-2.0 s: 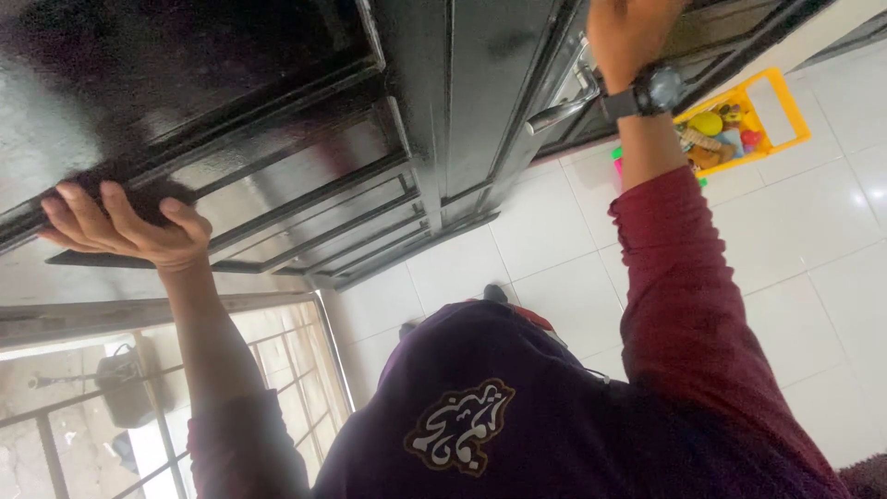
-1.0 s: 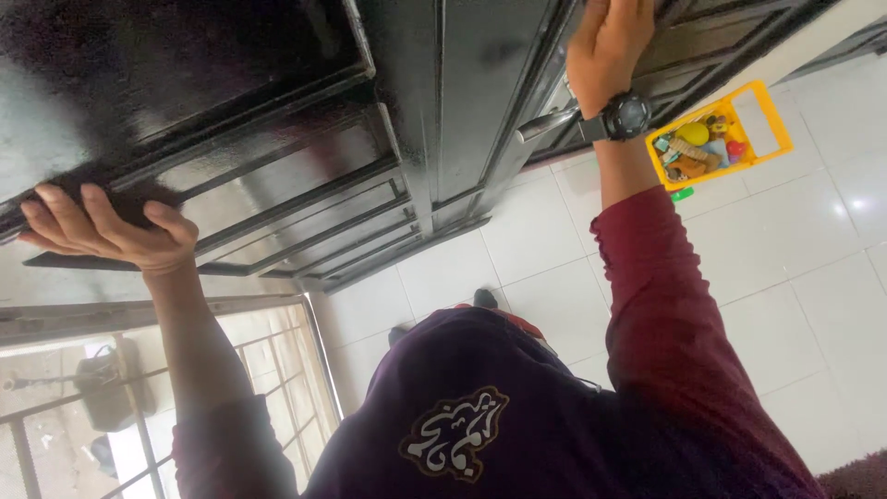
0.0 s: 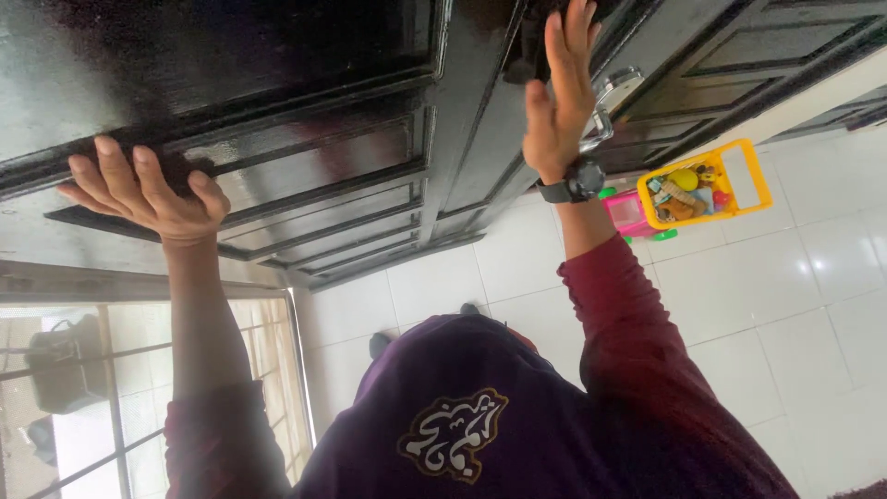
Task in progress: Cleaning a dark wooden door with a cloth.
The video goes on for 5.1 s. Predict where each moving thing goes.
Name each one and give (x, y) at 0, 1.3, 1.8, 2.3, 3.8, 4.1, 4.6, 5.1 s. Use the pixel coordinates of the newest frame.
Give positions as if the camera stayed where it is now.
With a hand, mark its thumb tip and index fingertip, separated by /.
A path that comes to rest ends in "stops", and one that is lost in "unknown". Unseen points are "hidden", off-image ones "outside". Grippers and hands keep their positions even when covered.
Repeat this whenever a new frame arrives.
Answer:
black cleaning cloth: (534, 42) (533, 43) (532, 23) (541, 39) (643, 57) (639, 61) (637, 50) (647, 77)
right hand: (534, 74)/(559, 16) (500, 68)/(558, 19) (510, 25)/outside (501, 68)/(565, 22) (645, 76)/(646, 51) (633, 76)/(633, 60) (631, 77)/(630, 57) (666, 62)/(672, 48)

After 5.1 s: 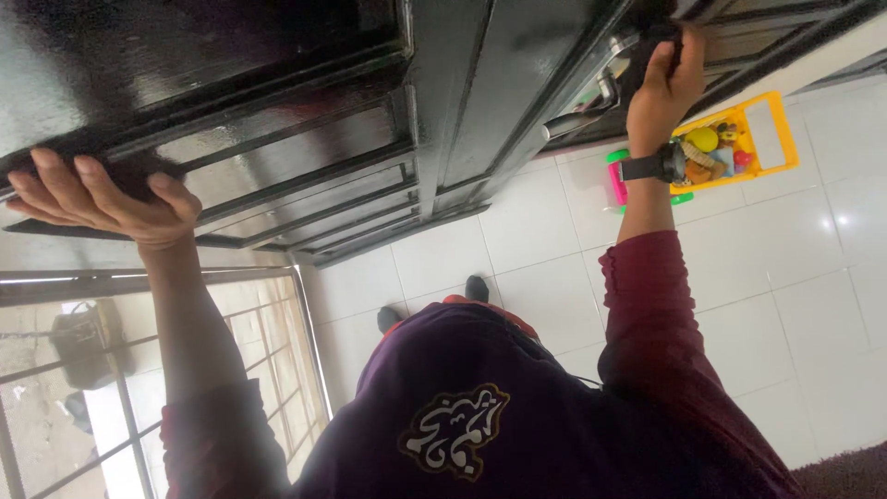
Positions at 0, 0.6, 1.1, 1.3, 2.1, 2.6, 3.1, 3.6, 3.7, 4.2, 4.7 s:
black cleaning cloth: (649, 58) (652, 30) (607, 77) (685, 46) (604, 96) (580, 100) (584, 103) (591, 93) (583, 99) (556, 109) (541, 122)
left hand: (150, 178)/(83, 158) (154, 175)/(86, 156) (160, 175)/(92, 156) (159, 178)/(92, 159) (160, 175)/(96, 157) (161, 171)/(97, 153) (153, 167)/(87, 149) (162, 167)/(97, 148) (166, 168)/(104, 150) (163, 160)/(94, 140) (155, 155)/(87, 137)
right hand: (670, 42)/(677, 25) (654, 57)/(650, 23) (605, 97)/(599, 72) (664, 54)/(686, 33) (591, 125)/(598, 98) (572, 125)/(574, 98) (579, 121)/(582, 103) (599, 80)/(604, 85) (593, 82)/(596, 89) (523, 120)/(540, 105) (539, 130)/(529, 120)

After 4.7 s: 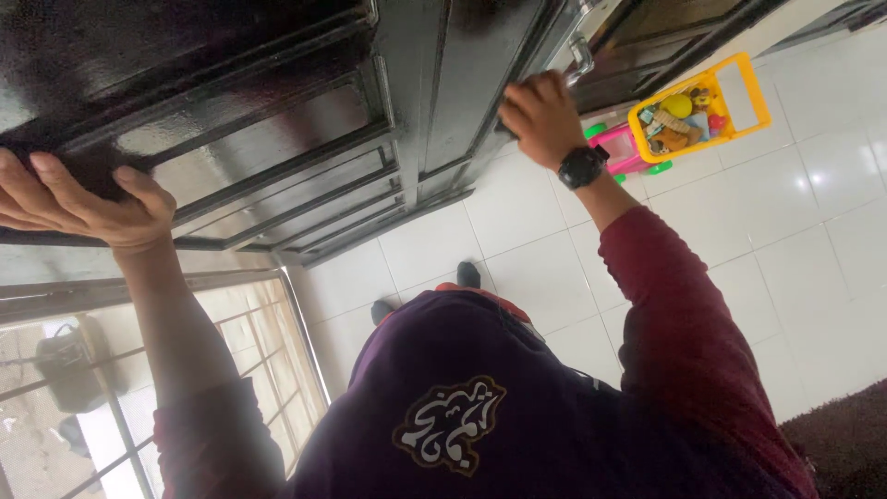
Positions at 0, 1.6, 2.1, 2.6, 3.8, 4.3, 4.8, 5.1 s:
black cleaning cloth: (516, 108) hidden outside outside (476, 23) outside outside outside
left hand: (120, 173)/(43, 159) (123, 201)/(51, 190) (128, 197)/(57, 187) (133, 196)/(59, 186) (138, 191)/(63, 177) stops

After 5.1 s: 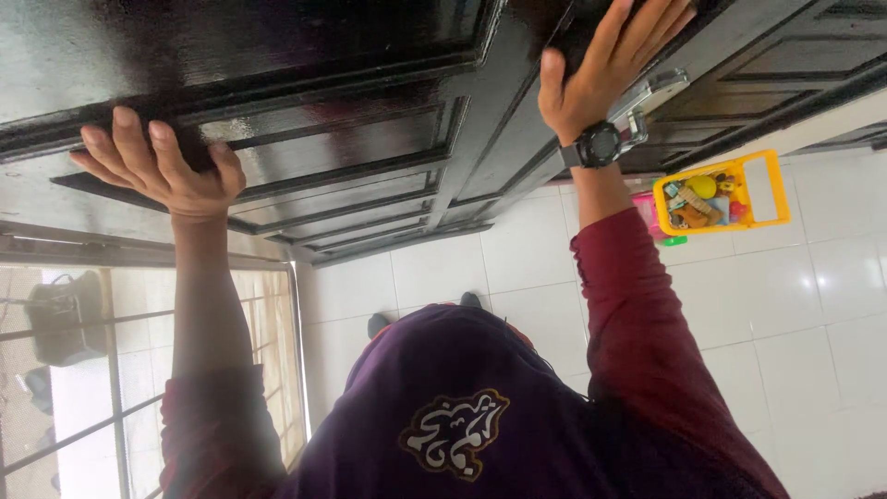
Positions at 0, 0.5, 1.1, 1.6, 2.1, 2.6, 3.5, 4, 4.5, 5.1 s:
black cleaning cloth: (585, 39) (595, 32) (584, 37) (601, 25) (605, 17) (568, 69) (563, 62) (571, 41) (602, 18) (580, 58)
right hand: (551, 55)/(627, 1) (566, 42)/outside (551, 56)/(630, 1) (578, 30)/outside (587, 14)/outside (532, 89)/(599, 44) (531, 74)/(601, 31) (546, 55)/(617, 8) (578, 16)/outside (544, 65)/(622, 23)

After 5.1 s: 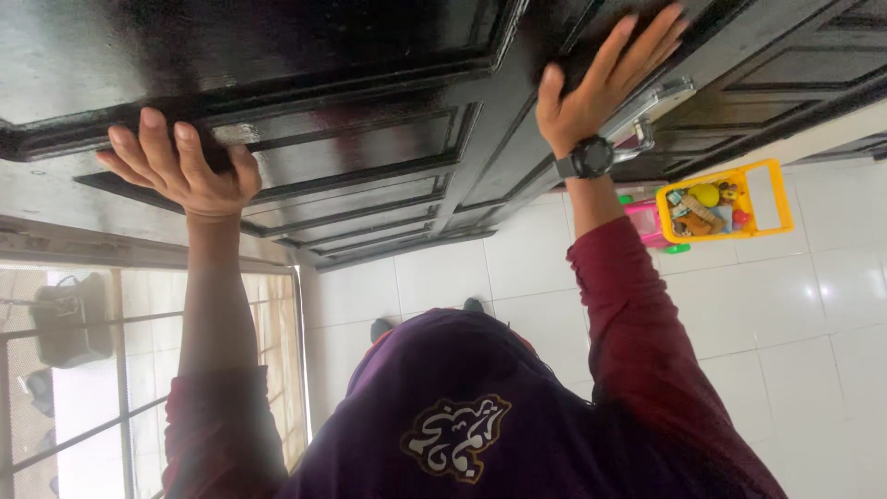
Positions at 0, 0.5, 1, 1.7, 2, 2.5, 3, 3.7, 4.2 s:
black cleaning cloth: (589, 58) (586, 59) (582, 59) (581, 56) (581, 55) (555, 76) (562, 62) (570, 44) hidden

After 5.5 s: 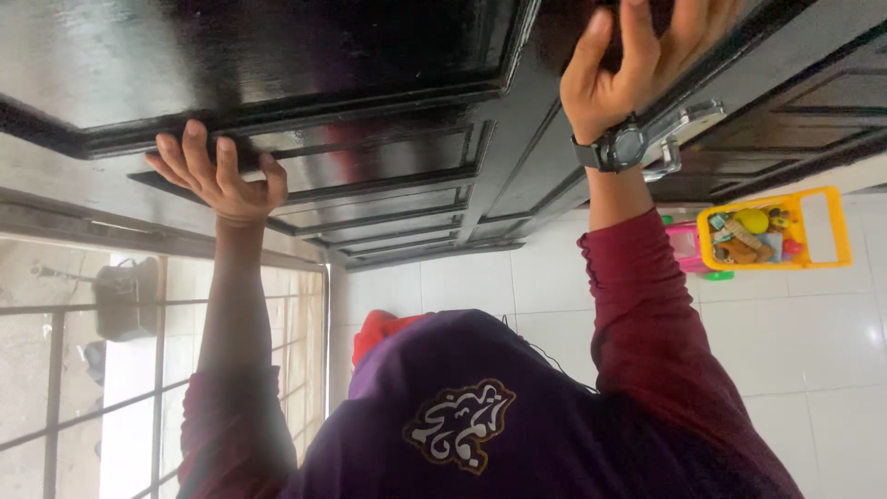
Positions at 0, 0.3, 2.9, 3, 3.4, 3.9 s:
black cleaning cloth: (624, 39) (593, 61) (618, 30) (610, 37) (606, 39) hidden
left hand: (263, 156)/(223, 136) (255, 147)/(216, 125) (280, 130)/(248, 106) stops
right hand: (606, 10)/outside (555, 80)/(574, 57) (611, 22)/outside (598, 36)/(649, 3) (593, 44)/(643, 10) (614, 21)/outside

